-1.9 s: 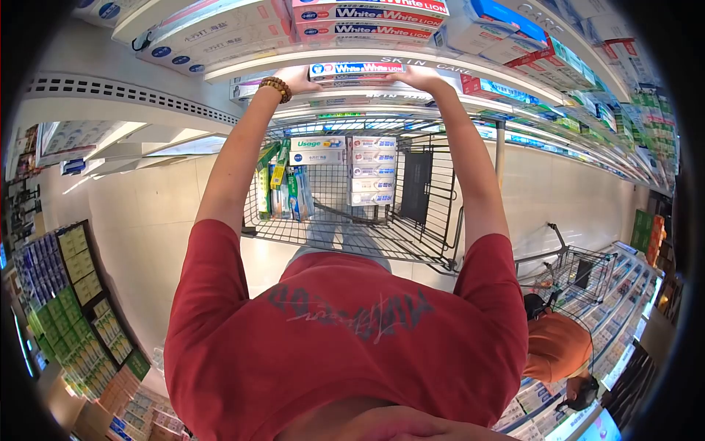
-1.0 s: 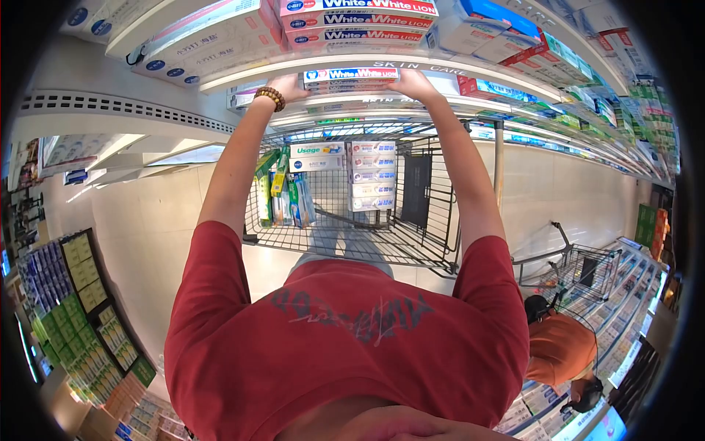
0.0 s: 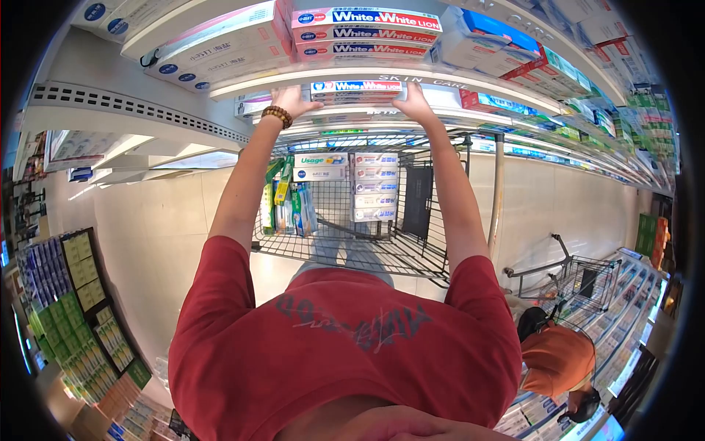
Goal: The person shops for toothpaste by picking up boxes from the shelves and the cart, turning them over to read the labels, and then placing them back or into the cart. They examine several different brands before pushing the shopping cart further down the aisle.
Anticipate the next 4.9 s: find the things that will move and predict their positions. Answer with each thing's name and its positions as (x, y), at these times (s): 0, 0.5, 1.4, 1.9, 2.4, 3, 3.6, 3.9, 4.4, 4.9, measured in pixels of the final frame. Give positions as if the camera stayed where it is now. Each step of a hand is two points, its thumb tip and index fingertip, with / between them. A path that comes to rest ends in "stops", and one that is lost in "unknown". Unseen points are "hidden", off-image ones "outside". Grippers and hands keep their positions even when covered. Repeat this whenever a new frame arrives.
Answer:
white and purple toothpaste boxes: (321, 173) (321, 173) (321, 173) (321, 173) (321, 173) (321, 173) (321, 173) (321, 173) (314, 176) (317, 216)
left hand: (319, 106)/(301, 86) (321, 100)/(310, 89) (318, 100)/(311, 94) (314, 106)/(304, 82) (316, 101)/(311, 76) (314, 103)/(313, 72) (274, 282)/(266, 265) (257, 314)/(248, 300) (254, 309)/(244, 295) (259, 236)/(259, 224)
right hand: (393, 99)/(400, 80) (387, 99)/(384, 84) (388, 99)/(383, 82) (393, 100)/(397, 85) (390, 100)/(396, 86) (392, 100)/(397, 86) (343, 172)/(348, 176) (335, 170)/(342, 169) (327, 175)/(337, 171) (357, 203)/(352, 199)

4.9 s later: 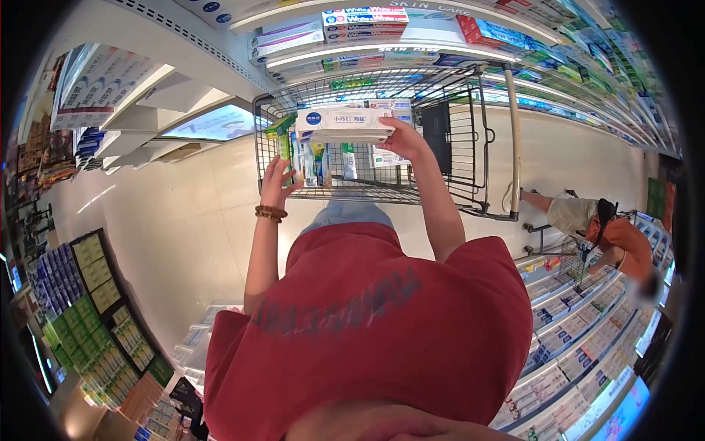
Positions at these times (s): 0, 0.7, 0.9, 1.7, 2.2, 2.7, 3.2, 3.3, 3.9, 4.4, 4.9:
white and purple toothpaste boxes: (345, 123) (392, 236) (392, 245) (349, 201) (267, 156) (267, 62) (266, 46) (266, 47) (261, 48) (264, 41) (268, 39)
left hand: (281, 163)/(279, 158) (309, 180)/(331, 162) (313, 189)/(331, 172) (306, 178)/(300, 168) (285, 157)/(236, 122) (234, 160)/(200, 155) (240, 183)/(214, 179) (241, 181)/(216, 174) (249, 184)/(227, 172) (252, 189)/(230, 177) (254, 193)/(232, 180)
right hand: (382, 119)/(375, 121) (383, 235)/(425, 177) (392, 240)/(432, 178) (380, 193)/(380, 137) (297, 169)/(281, 119) (284, 75)/(272, 48) (274, 62)/(266, 34) (274, 64)/(266, 36) (272, 53)/(258, 35) (272, 49)/(260, 31) (274, 45)/(279, 34)

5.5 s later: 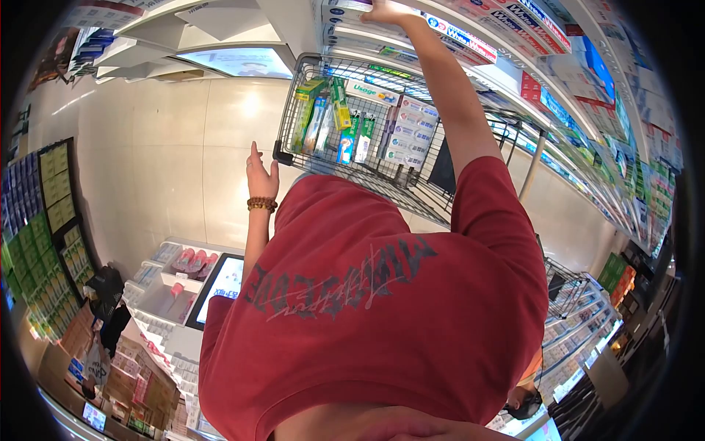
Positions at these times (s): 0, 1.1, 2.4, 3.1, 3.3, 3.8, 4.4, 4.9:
white and purple toothpaste boxes: (358, 7) (367, 8) (384, 10) stops
white and green Usage toothpaste boxes: (371, 93) (371, 93) (371, 93) (371, 93) (371, 93) (372, 93) (377, 94) (429, 134)
left hand: (274, 162)/(253, 142) (272, 156)/(253, 135) (427, 36)/(426, 23) (426, 33)/(429, 15) (426, 50)/(437, 23) (277, 198)/(271, 166) (255, 190)/(250, 160) (400, 159)/(386, 99)
right hand: (364, 16)/(366, 1) (363, 17)/outside (483, 48)/(486, 47) (487, 47)/(485, 47) (506, 82)/(498, 76) (387, 96)/(383, 95) (387, 93)/(387, 98) (443, 149)/(436, 128)

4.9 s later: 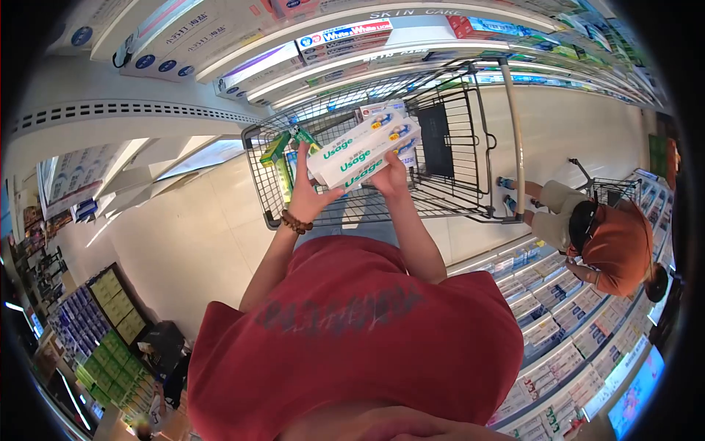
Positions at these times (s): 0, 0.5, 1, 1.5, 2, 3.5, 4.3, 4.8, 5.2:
white and green Usage toothpaste boxes: (361, 149) (413, 157) (423, 151) (425, 226) (431, 214) (437, 97) (435, 31) (413, 34) (412, 32)
left hand: (342, 192)/(300, 145) (392, 199)/(363, 166) (406, 182)/(380, 159) (409, 227)/(407, 175) (405, 225)/(400, 175) (315, 177)/(310, 170) (307, 237)/(304, 233) stops
right hand: (386, 153)/(374, 134) (460, 154)/(417, 119) (464, 139)/(432, 120) (426, 222)/(407, 194) (437, 225)/(424, 188) (447, 114)/(446, 86) (433, 38)/(415, 19) (422, 36)/(406, 14) (419, 37)/(404, 13)

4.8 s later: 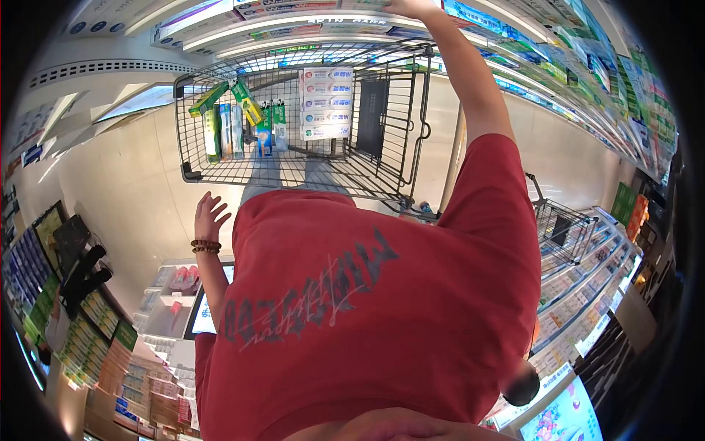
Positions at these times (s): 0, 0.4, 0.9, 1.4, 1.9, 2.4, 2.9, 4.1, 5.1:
wire shopping cart: (308, 119) (308, 119) (308, 119) (308, 119) (308, 122) (307, 121) (287, 120) (293, 111) (364, 102)
left hand: (207, 197)/(209, 192) (210, 194)/(212, 189) (214, 192)/(215, 186) (244, 184)/(239, 174) (260, 186)/(252, 180) (260, 186)/(256, 180) (216, 184)/(207, 164) (206, 182)/(212, 164) (254, 129)/(257, 100)
right hand: (384, 8)/outside (380, 8)/outside (412, 23)/(415, 6) (436, 102)/(430, 102) (332, 185)/(336, 184) (337, 183)/(340, 183) (331, 175)/(339, 172) (300, 168)/(306, 172) (357, 145)/(369, 155)

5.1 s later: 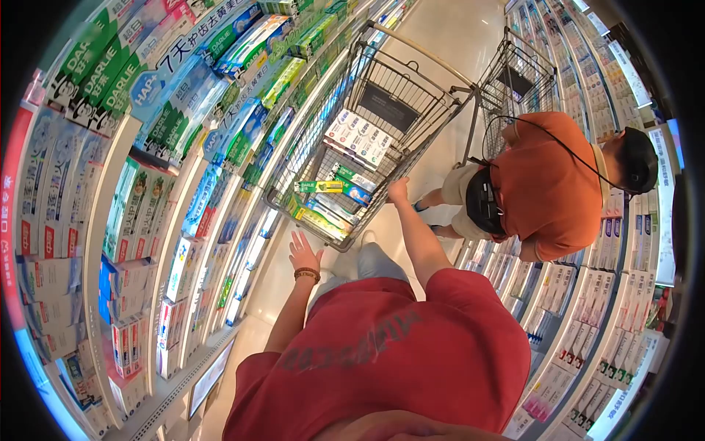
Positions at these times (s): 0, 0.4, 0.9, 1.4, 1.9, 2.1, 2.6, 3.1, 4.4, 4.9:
wire shopping cart: (361, 149) (376, 121) (394, 83) (410, 53) (425, 30) (426, 22) (438, 8) outside outside outside
left hand: (324, 245)/(303, 225) (343, 198)/(318, 183) (364, 146)/(350, 129) (378, 92)/(376, 80) (401, 54)/(398, 44) (407, 43)/(405, 35) (423, 20)/(420, 15) (434, 6)/(431, 4) outside outside
right hand: (395, 177)/(408, 173) (409, 146)/(418, 142) (422, 115)/(431, 116) (429, 94)/(432, 96) (440, 64)/(442, 64) (444, 53)/(443, 54) (455, 30)/(453, 32) (461, 17)/(461, 20) outside outside

